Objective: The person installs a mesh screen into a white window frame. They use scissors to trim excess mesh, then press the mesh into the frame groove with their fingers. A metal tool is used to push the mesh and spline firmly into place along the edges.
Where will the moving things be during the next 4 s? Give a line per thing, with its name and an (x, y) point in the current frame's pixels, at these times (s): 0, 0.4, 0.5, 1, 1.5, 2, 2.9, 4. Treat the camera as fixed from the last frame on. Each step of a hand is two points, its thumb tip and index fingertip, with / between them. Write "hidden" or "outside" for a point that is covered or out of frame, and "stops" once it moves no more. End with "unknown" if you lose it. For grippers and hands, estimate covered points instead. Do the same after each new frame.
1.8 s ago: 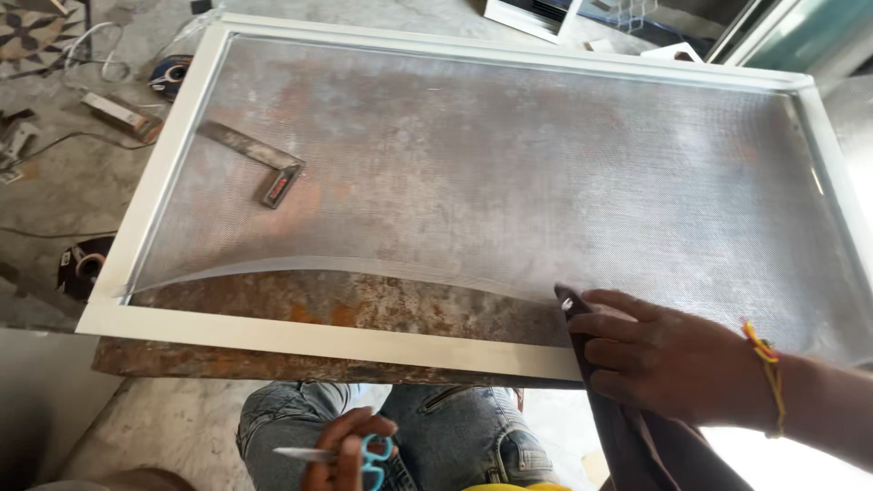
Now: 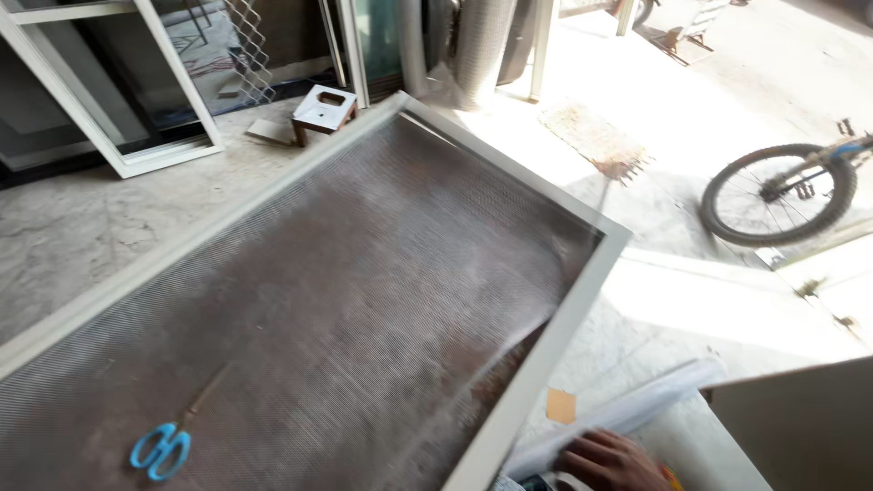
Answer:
white window frame: (314, 327) (308, 305) (314, 314) (408, 272) (400, 283) (357, 273) (343, 279) (354, 262)
grey mesh screen sheet: (321, 307) (321, 307) (321, 307) (321, 307) (327, 253) (309, 250) (296, 243) (344, 239)
right hand: (555, 477)/(554, 464) (452, 480)/(429, 422) (479, 465)/(462, 414) (547, 403)/(540, 364) (318, 336)/(298, 296) (294, 359)/(282, 304) (200, 310)/(201, 281) outside/(392, 417)

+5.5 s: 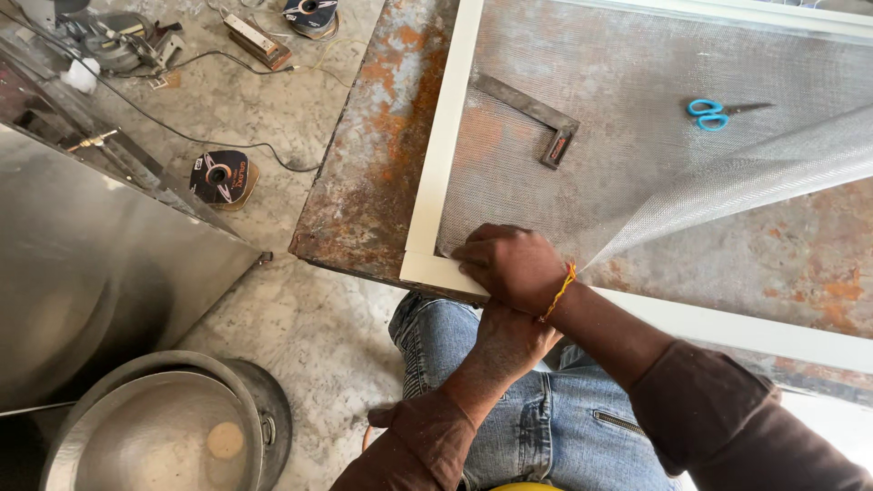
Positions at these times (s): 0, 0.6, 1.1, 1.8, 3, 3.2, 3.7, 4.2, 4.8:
white window frame: (696, 164) (680, 136) (693, 132) (725, 163) (693, 165) (693, 162) (711, 165) (701, 170) (741, 177)
left hand: (570, 320)/(567, 295) (442, 261)/(435, 238) (435, 251)/(441, 242) (447, 243)/(448, 221) (477, 297)/(468, 240) (478, 297)/(466, 238) (480, 297)/(472, 237) (467, 249)/(466, 230) (465, 243)/(462, 236)
right hand: (462, 273)/(455, 256) (460, 255)/(458, 246) (458, 253)/(463, 245) (462, 249)/(465, 249) (502, 252)/(503, 254) (502, 251)/(501, 252) (493, 259)/(495, 245) (490, 228)/(501, 221) (488, 245)/(495, 251)

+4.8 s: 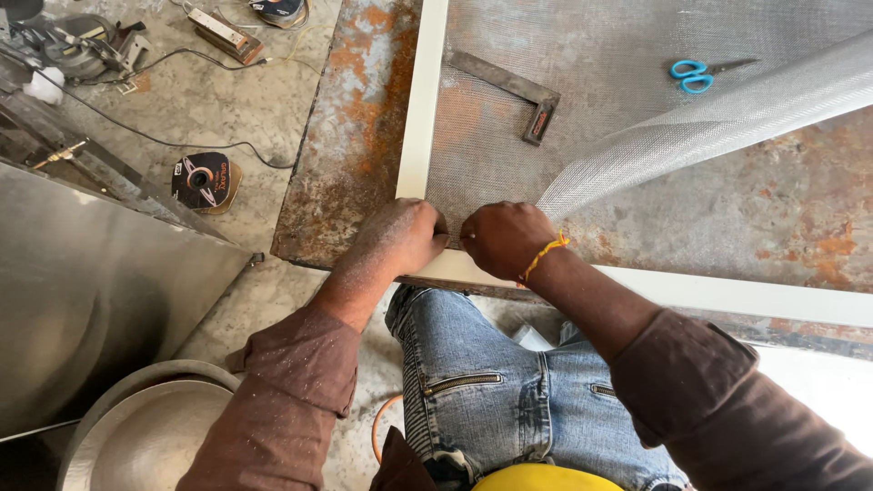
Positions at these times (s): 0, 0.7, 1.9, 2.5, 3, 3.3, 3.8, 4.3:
grey mesh screen sheet: (634, 102) (643, 118) (656, 109) (661, 115) (665, 119) (667, 116) (669, 125) (667, 124)
left hand: (443, 240)/(439, 233) (444, 245)/(441, 233) (459, 255)/(467, 244) (505, 258)/(496, 247) (502, 259)/(495, 249) (501, 259)/(493, 251) (504, 261)/(507, 253) (544, 277)/(538, 263)
right hand: (466, 240)/(474, 245) (483, 250)/(491, 252) (506, 255)/(508, 255) (514, 253)/(523, 249) (540, 255)/(545, 254) (548, 253)/(544, 254) (565, 270)/(564, 270) (555, 275)/(563, 276)

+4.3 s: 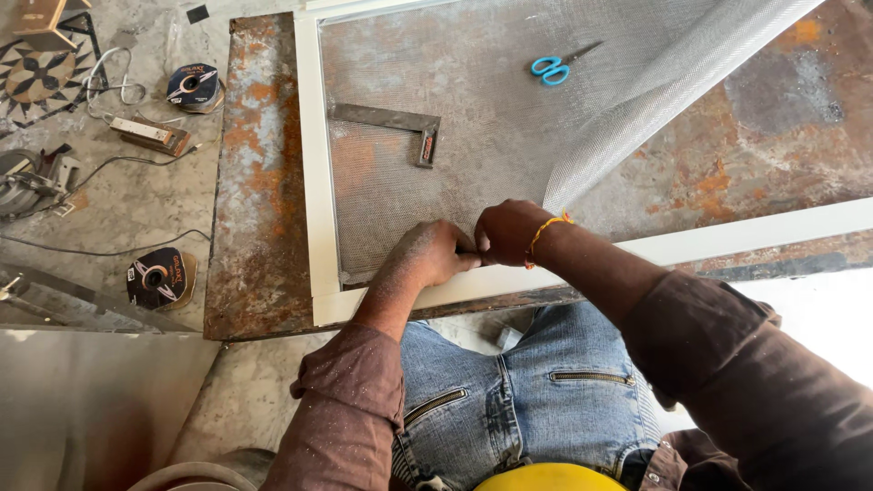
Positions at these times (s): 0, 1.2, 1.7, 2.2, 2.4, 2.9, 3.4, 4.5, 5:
grey mesh screen sheet: (525, 102) (508, 106) (496, 103) (493, 104) (492, 102) (491, 108) (488, 114) stops
left hand: (475, 266)/(468, 255) (489, 265)/(472, 256) (485, 264)/(477, 259) (500, 259)/(486, 254) (501, 258)/(484, 254) (498, 264)/(495, 255) (517, 259)/(501, 256) (536, 258)/(521, 257) (546, 257)/(543, 250)
right hand: (483, 260)/(491, 259) (495, 256)/(491, 252) (515, 249)/(521, 244) (505, 257)/(513, 255) (505, 256)/(517, 246) (529, 255)/(536, 252) (520, 259)/(534, 251) (549, 245)/(555, 228) (572, 247)/(577, 242)

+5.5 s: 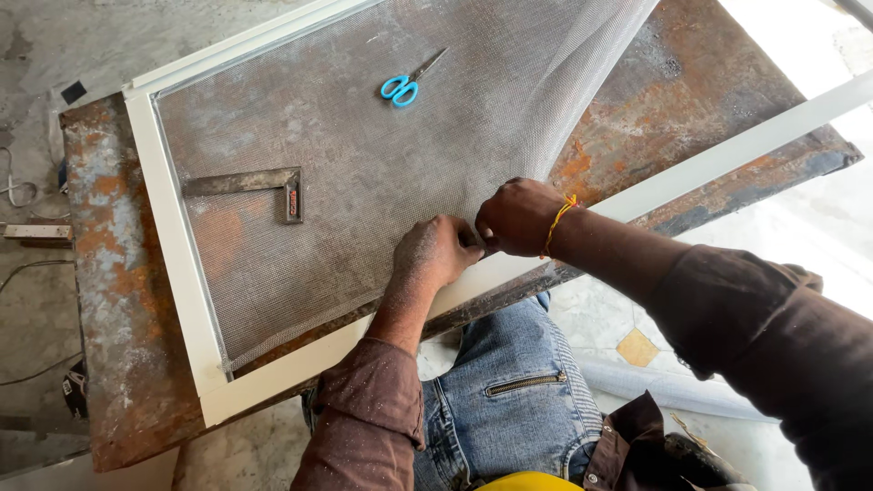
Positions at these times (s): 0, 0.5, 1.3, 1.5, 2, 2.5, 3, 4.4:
grey mesh screen sheet: (389, 134) (389, 133) (386, 135) (387, 136) (381, 139) (388, 142) (369, 150) (366, 152)
left hand: (482, 253)/(470, 246) (479, 252)/(476, 248) (498, 248)/(481, 245) (497, 249)/(485, 245) (505, 237)/(491, 234) (505, 237)/(494, 241) (513, 234)/(499, 235) (525, 227)/(511, 226)
right hand: (494, 240)/(496, 239) (507, 238)/(521, 228) (506, 234)/(523, 217) (523, 232)/(529, 223) (507, 238)/(519, 231) (537, 222)/(551, 207) (518, 226)/(521, 224) (534, 210)/(538, 196)

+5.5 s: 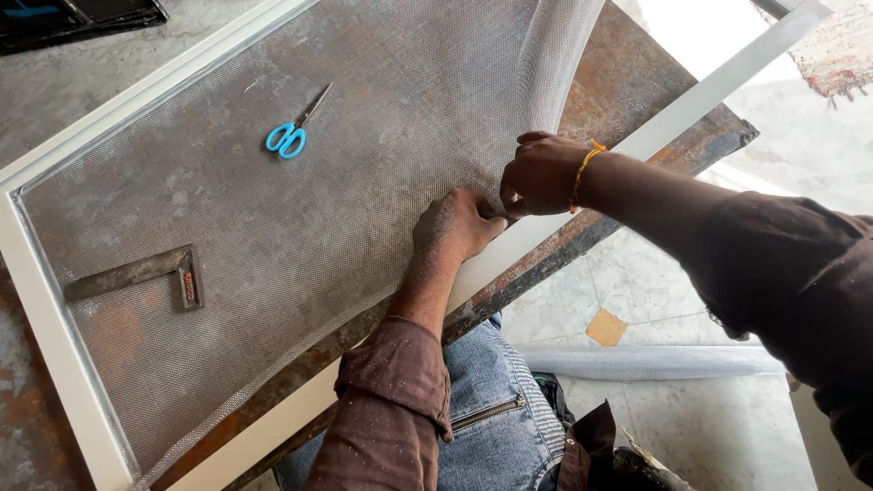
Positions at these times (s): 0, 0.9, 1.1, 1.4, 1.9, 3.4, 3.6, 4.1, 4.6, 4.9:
metal try square: (142, 271) (142, 271) (142, 271) (142, 271) (142, 271) outside outside outside outside outside
white window frame: (355, 164) (277, 227) (258, 250) (236, 286) (164, 300) (196, 267) (212, 269) (205, 272) (191, 270) (179, 268)
grey mesh screen sheet: (314, 184) (333, 188) (330, 196) (331, 210) (310, 248) (284, 253) (289, 256) (279, 256) (267, 252) (264, 248)
left hand: (503, 227)/(488, 218) (473, 321)/(420, 299) (479, 327)/(427, 310) (489, 343)/(440, 315) (480, 380)/(442, 359) (404, 288)/(402, 294) (404, 285)/(399, 287) (404, 279)/(402, 282) (402, 274)/(403, 281) (411, 278)/(410, 279)
right hand: (511, 213)/(520, 215) (528, 231)/(523, 229) (529, 242)/(518, 234) (525, 236)/(513, 227) (435, 236)/(427, 216) (138, 344)/(157, 348) (121, 345)/(135, 353) (119, 383)/(125, 389) (113, 405)/(147, 397) (103, 414)/(131, 411)

